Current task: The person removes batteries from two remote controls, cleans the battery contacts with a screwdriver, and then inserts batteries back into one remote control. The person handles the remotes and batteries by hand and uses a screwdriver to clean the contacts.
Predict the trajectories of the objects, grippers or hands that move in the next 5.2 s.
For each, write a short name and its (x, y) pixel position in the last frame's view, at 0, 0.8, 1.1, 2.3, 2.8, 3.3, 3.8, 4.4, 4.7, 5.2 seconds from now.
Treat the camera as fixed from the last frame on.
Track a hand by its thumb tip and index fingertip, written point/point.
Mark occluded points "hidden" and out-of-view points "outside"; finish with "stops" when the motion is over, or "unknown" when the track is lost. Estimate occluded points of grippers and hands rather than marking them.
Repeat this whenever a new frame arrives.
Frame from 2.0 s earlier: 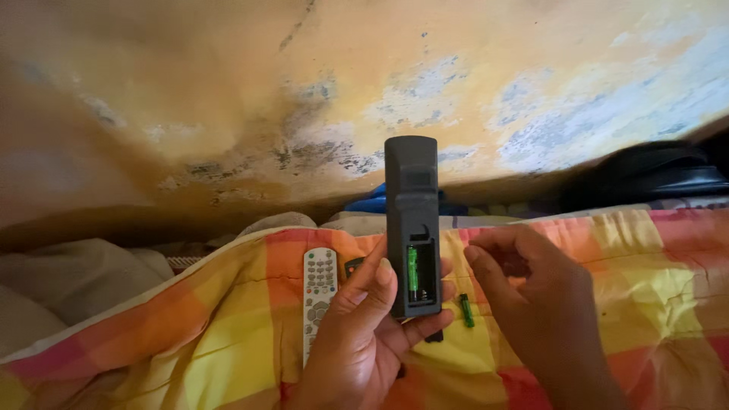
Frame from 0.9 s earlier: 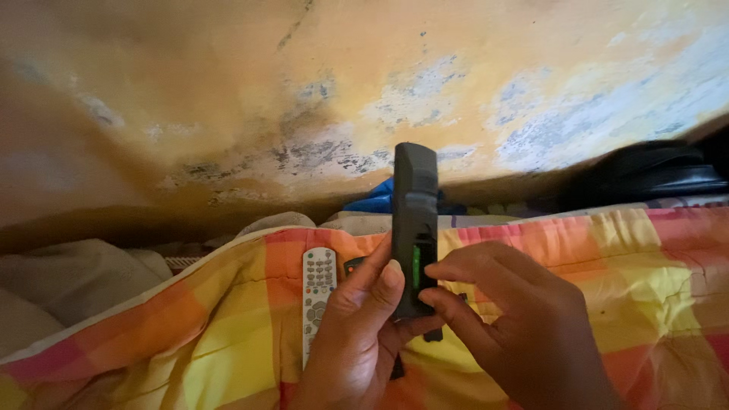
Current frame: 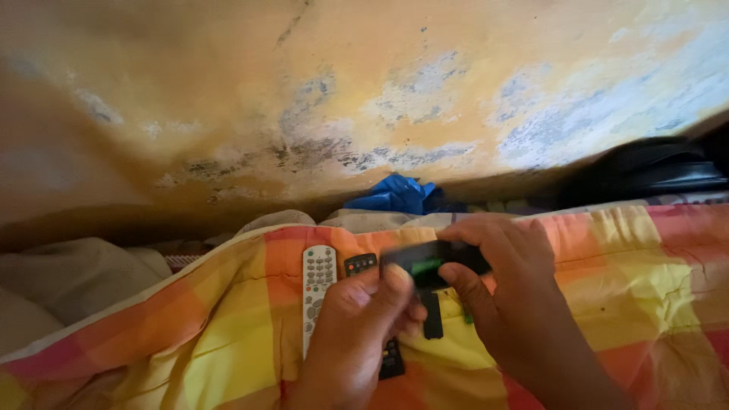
large black remote control: (447, 262) (385, 295) (390, 305) (408, 318) (408, 314) (394, 310) (366, 298) (357, 289) (358, 294) (356, 299)
green battery: (425, 268) hidden hidden (415, 293) (415, 300) (467, 261) (461, 309) (451, 308) stops
left hand: (395, 271)/(422, 290) (381, 256)/(397, 255) (393, 261)/(408, 262) (447, 328)/(424, 272) (450, 319)/(426, 266) (444, 310)/(415, 277) (324, 245)/(379, 260) (314, 245)/(359, 237) (320, 247)/(363, 237) (323, 250)/(361, 233)
right hand: (447, 273)/(453, 238) (411, 284)/(412, 263) (425, 278)/(424, 247) (435, 279)/(430, 268) (420, 283)/(432, 274) (496, 241)/(495, 231) (456, 289)/(460, 282) (354, 374)/(359, 363) (354, 371)/(357, 356) (477, 270)/(476, 265)

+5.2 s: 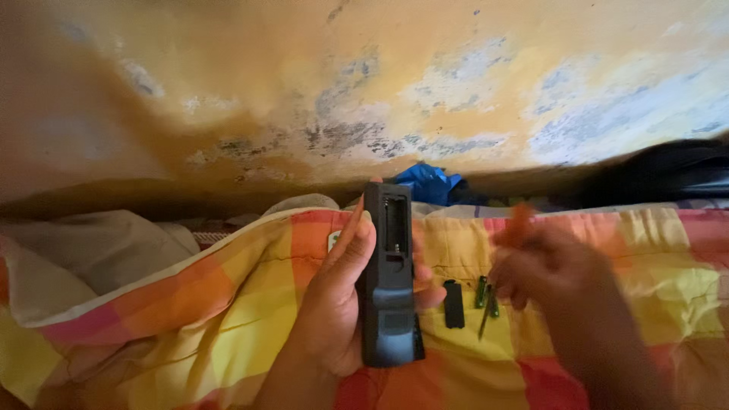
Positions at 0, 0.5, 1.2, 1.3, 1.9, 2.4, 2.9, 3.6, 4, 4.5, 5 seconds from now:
large black remote control: (390, 273) (411, 313) (404, 326) (401, 327) (398, 327) (397, 323) (402, 324) (412, 323) (415, 318) (459, 299) (404, 242)
orange-handled screwdriver: (503, 268) (547, 233) (531, 242) (529, 242) (515, 255) (519, 261) (518, 261) (525, 254) (534, 250) (567, 254) (526, 293)
left hand: (361, 222)/(396, 208) (393, 239)/(420, 224) (394, 241)/(432, 273) (392, 241)/(432, 271) (390, 238)/(419, 261) (425, 254)/(432, 265) (395, 240)/(438, 273) (402, 240)/(431, 256) (399, 227)/(435, 248) (451, 302)/(474, 264) (419, 263)/(420, 214)
right hand: (507, 253)/(505, 250) (541, 231)/(542, 213) (471, 264)/(470, 265) (468, 259)/(469, 252) (461, 274)/(462, 265) (465, 271)/(466, 262) (464, 272)/(462, 263) (463, 263)/(463, 259) (471, 256)/(465, 256) (506, 241)/(517, 228) (465, 270)/(473, 255)

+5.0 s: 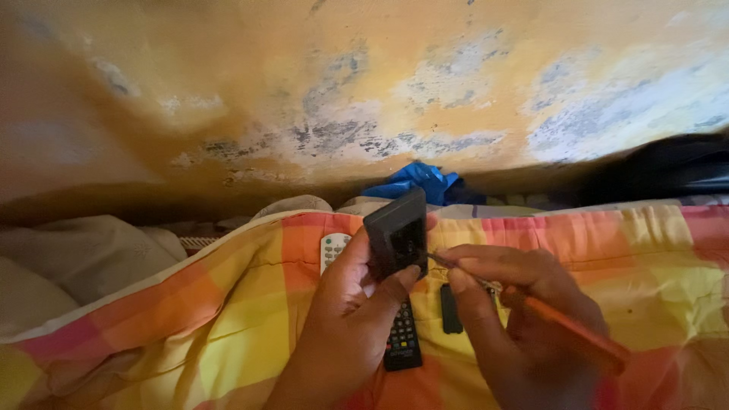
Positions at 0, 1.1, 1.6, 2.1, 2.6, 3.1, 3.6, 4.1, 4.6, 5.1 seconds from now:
large black remote control: (399, 251) (419, 268) (419, 268) (421, 270) (422, 270) (422, 270) (430, 290) (432, 311) (392, 307) (393, 311)
orange-handled screwdriver: (526, 305) (531, 285) (533, 281) (527, 278) (529, 275) (526, 275) (546, 276) (560, 257) (541, 259) (543, 262)
left hand: (414, 273)/(415, 221) (435, 282)/(437, 236) (435, 287)/(439, 241) (437, 287)/(440, 243) (435, 286)/(439, 244) (435, 289)/(441, 246) (434, 290)/(429, 232) (408, 268)/(436, 240) (378, 243)/(429, 237) (380, 247)/(429, 255)
right hand: (462, 280)/(471, 265) (463, 278)/(470, 261) (465, 277)/(471, 264) (466, 276)/(473, 263) (462, 275)/(467, 263) (462, 276)/(466, 264) (486, 262)/(489, 250) (501, 248)/(504, 242) (483, 256)/(486, 256) (482, 256)/(482, 256)

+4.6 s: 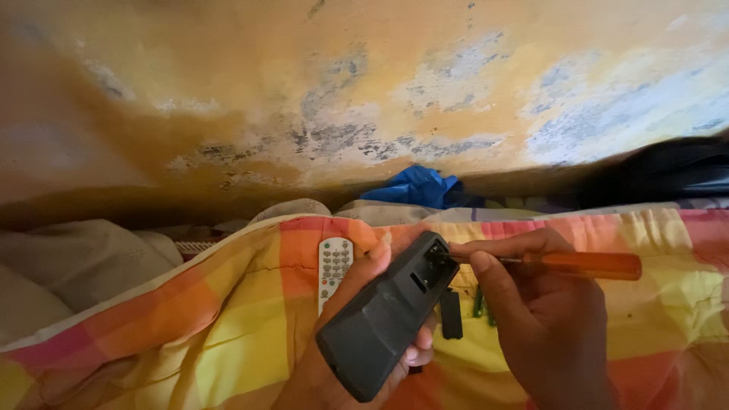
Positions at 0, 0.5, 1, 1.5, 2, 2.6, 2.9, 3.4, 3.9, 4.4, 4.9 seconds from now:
large black remote control: (392, 310) (392, 314) (404, 314) (399, 305) (410, 299) (412, 300) (415, 299) (415, 300) (434, 329) stops
orange-handled screwdriver: (540, 261) (542, 263) (553, 265) (549, 269) hidden hidden hidden (493, 336) (537, 273) (510, 253) (508, 257)
left hand: (377, 246)/(428, 239) (379, 249)/(428, 257) (404, 262)/(421, 236) (391, 261)/(416, 229) (402, 269)/(415, 217) (403, 273)/(410, 216) (407, 271)/(408, 215) (402, 270)/(403, 221) (435, 300)/(460, 268) (436, 299)/(468, 277) (437, 297)/(468, 275)
right hand: (482, 258)/(485, 258) (481, 258)/(481, 258) (491, 257)/(479, 260) (491, 274)/(488, 269) (439, 303)/(441, 277) (436, 298)/(435, 285) (438, 293)/(434, 272) (433, 293)/(438, 278) (470, 279)/(478, 256) (476, 291)/(478, 273) (478, 281)/(476, 268)

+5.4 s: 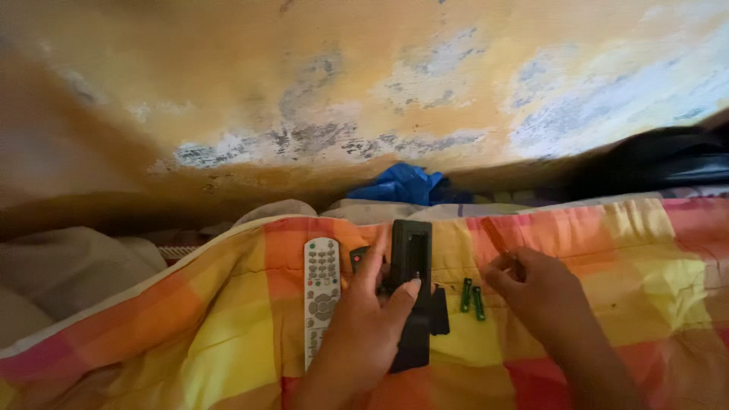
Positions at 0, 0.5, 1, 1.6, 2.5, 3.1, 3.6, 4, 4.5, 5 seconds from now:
large black remote control: (410, 295) (436, 291) (419, 296) (423, 311) stops
green battery: (466, 295) (478, 297) (498, 261) (502, 242) (450, 236) (432, 257) (443, 259) (446, 255) (453, 256) (460, 263)
orange-handled screwdriver: (508, 257) (482, 263) (507, 248) (530, 239) (542, 253) (515, 261) (511, 260) (517, 258) (507, 257) (499, 261)
left hand: (419, 276)/(389, 219) (447, 305)/(427, 232) (433, 295)/(415, 250) (444, 285)/(438, 252) (440, 293)/(440, 271) (420, 292)/(432, 269) (418, 299)/(425, 273) (423, 291)/(424, 267) (417, 293)/(422, 268) (426, 296)/(423, 274)
right hand: (483, 267)/(496, 272) (459, 286)/(475, 280) (473, 246)/(471, 253) (526, 218)/(503, 260) (498, 269)/(484, 276) (484, 273)/(467, 275) (480, 273)/(471, 274) (485, 270)/(474, 269) (476, 271)/(466, 274) (470, 271)/(458, 276)

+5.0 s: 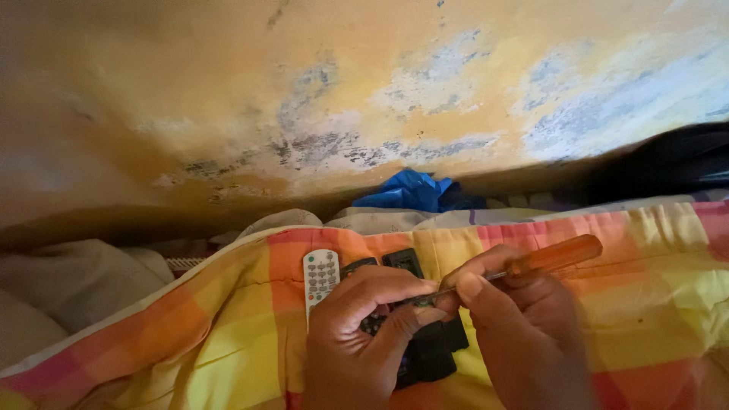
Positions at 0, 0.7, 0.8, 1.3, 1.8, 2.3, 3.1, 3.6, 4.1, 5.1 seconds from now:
green battery: (421, 301) (422, 300) (417, 296) (424, 304) (425, 301) (425, 300) (427, 301) (431, 306) (409, 282) (409, 280)
orange-handled screwdriver: (503, 273) (514, 275) (513, 276) (517, 274) (521, 271) (521, 271) (522, 271) (516, 274) (518, 265) (501, 274)
left hand: (426, 309)/(423, 287) (420, 310)/(420, 289) (418, 302)/(417, 286) (439, 313)/(426, 292) (434, 313)/(428, 288) (429, 311)/(424, 288) (432, 310)/(429, 288) (438, 315)/(434, 294) (381, 283)/(371, 259) (409, 289)/(410, 262)
right hand: (474, 283)/(461, 289) (481, 287)/(467, 289) (475, 282)/(465, 283) (483, 285)/(471, 285) (490, 283)/(472, 283) (490, 281)/(472, 281) (490, 282)/(474, 285) (486, 288)/(472, 291) (481, 274)/(472, 276) (469, 274)/(467, 268)

